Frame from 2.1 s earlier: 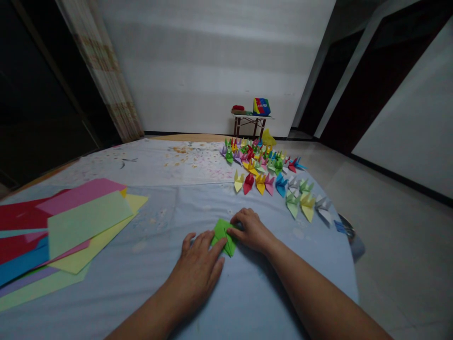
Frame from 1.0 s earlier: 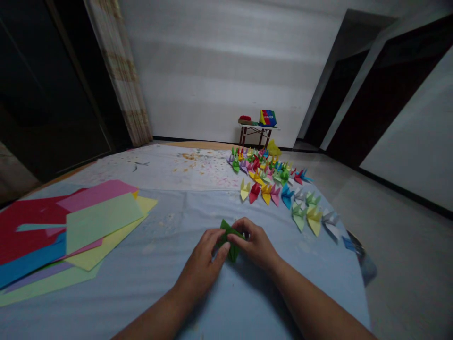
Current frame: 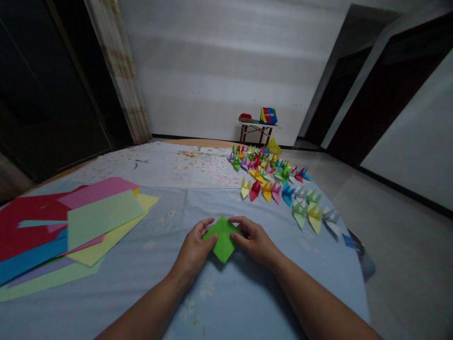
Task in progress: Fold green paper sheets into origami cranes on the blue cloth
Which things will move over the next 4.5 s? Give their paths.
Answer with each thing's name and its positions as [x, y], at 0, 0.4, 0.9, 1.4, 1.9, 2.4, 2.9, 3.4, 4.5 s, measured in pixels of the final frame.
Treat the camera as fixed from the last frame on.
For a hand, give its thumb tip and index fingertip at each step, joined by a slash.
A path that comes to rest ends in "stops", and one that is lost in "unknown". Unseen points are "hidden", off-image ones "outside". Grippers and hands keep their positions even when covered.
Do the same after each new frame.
left hand: [220, 234]/[215, 220] [221, 233]/[216, 220] [225, 252]/[233, 242] [224, 254]/[232, 243] [223, 255]/[232, 241] [223, 258]/[235, 254] [223, 258]/[234, 256] [223, 260]/[233, 257] [224, 260]/[236, 260]
right hand: [232, 236]/[228, 223] [233, 237]/[229, 224] [236, 240]/[231, 234] [243, 244]/[237, 239] [235, 238]/[236, 236] stops

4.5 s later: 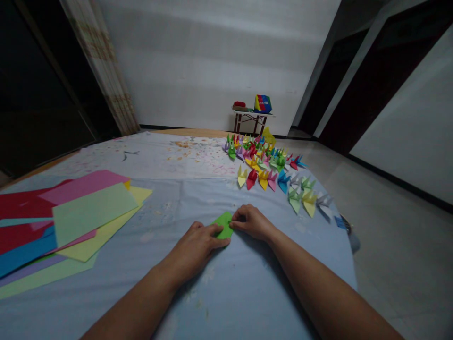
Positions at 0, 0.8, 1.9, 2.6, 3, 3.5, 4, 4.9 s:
left hand: [223, 247]/[234, 246] [223, 249]/[235, 246] [220, 251]/[235, 249] [219, 260]/[232, 257] [214, 244]/[226, 242] [216, 241]/[224, 229] [209, 239]/[219, 225] [216, 233]/[222, 233]
right hand: [232, 224]/[234, 225] [231, 225]/[233, 223] [236, 215]/[240, 217] [233, 220]/[237, 220] [233, 219]/[237, 219] [229, 227]/[227, 224] [231, 245]/[221, 231] [238, 241]/[227, 237]

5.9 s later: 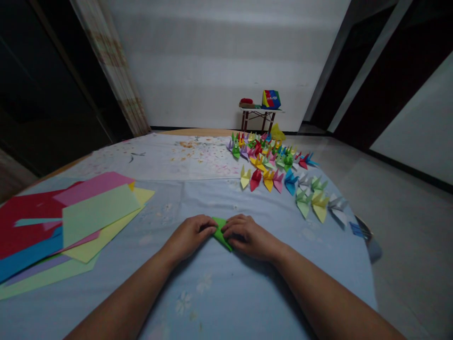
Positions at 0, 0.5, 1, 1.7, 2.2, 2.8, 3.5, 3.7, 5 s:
left hand: [216, 229]/[219, 231] [215, 228]/[218, 229] [215, 229]/[218, 229] [216, 232]/[217, 232] [213, 251]/[221, 239] [207, 261]/[222, 245] [209, 259]/[222, 247] [210, 260]/[222, 248] [208, 253]/[219, 236]
right hand: [231, 243]/[223, 242] [232, 250]/[221, 242] [232, 252]/[218, 245] [231, 252]/[219, 249] [230, 252]/[220, 250] [232, 251]/[220, 249] [232, 259]/[221, 256] stops

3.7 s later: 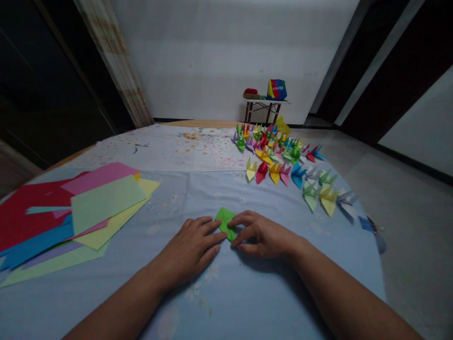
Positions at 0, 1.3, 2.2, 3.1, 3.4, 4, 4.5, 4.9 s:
left hand: [217, 249]/[229, 239] [215, 243]/[226, 227] [214, 244]/[224, 228] [216, 218]/[214, 221] [217, 217]/[214, 220] [213, 226]/[217, 215] [223, 245]/[224, 228] [229, 250]/[228, 231]
right hand: [241, 251]/[232, 249] [243, 251]/[230, 248] [242, 251]/[229, 248] [242, 251]/[229, 248] [242, 251]/[230, 248] [242, 251]/[230, 249] [243, 251]/[230, 249] [248, 242]/[231, 236]

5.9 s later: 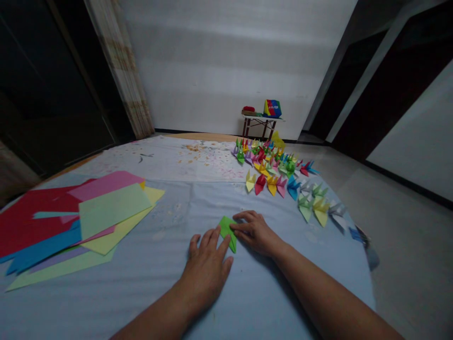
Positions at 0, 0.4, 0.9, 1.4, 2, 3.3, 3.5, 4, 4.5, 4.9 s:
left hand: [231, 257]/[232, 239] [230, 257]/[229, 233] [231, 263]/[229, 234] [229, 260]/[228, 238] [230, 270]/[230, 243] [224, 236]/[222, 225] [225, 230]/[224, 226] [227, 226]/[222, 223] [228, 232]/[223, 230] [234, 228]/[227, 226]
right hand: [236, 234]/[230, 228] [236, 236]/[230, 227] [234, 236]/[231, 227] [232, 245]/[231, 228] [232, 244]/[230, 229] [235, 234]/[235, 221] [233, 229]/[239, 224] [230, 227]/[232, 226] [230, 233]/[230, 230] [234, 230]/[234, 228]

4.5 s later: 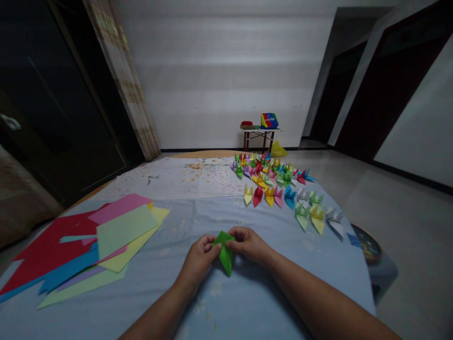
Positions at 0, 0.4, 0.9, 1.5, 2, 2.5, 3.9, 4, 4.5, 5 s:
green origami paper: [225, 250] [228, 249] [230, 244] [231, 244] [232, 245] [234, 245] [232, 240] stops
left hand: [225, 244]/[221, 243] [229, 240]/[224, 239] [232, 234]/[227, 233] [231, 232]/[228, 230] [228, 233]/[229, 231] [232, 230]/[231, 231] [230, 230]/[232, 230] [229, 228]/[233, 228] [222, 222]/[232, 225] [230, 228]/[232, 226]
right hand: [226, 245]/[227, 242] [229, 242]/[231, 241] [231, 235]/[231, 234] [233, 233]/[230, 231] [233, 231]/[232, 231] [234, 231]/[233, 232] [237, 227]/[237, 230] stops

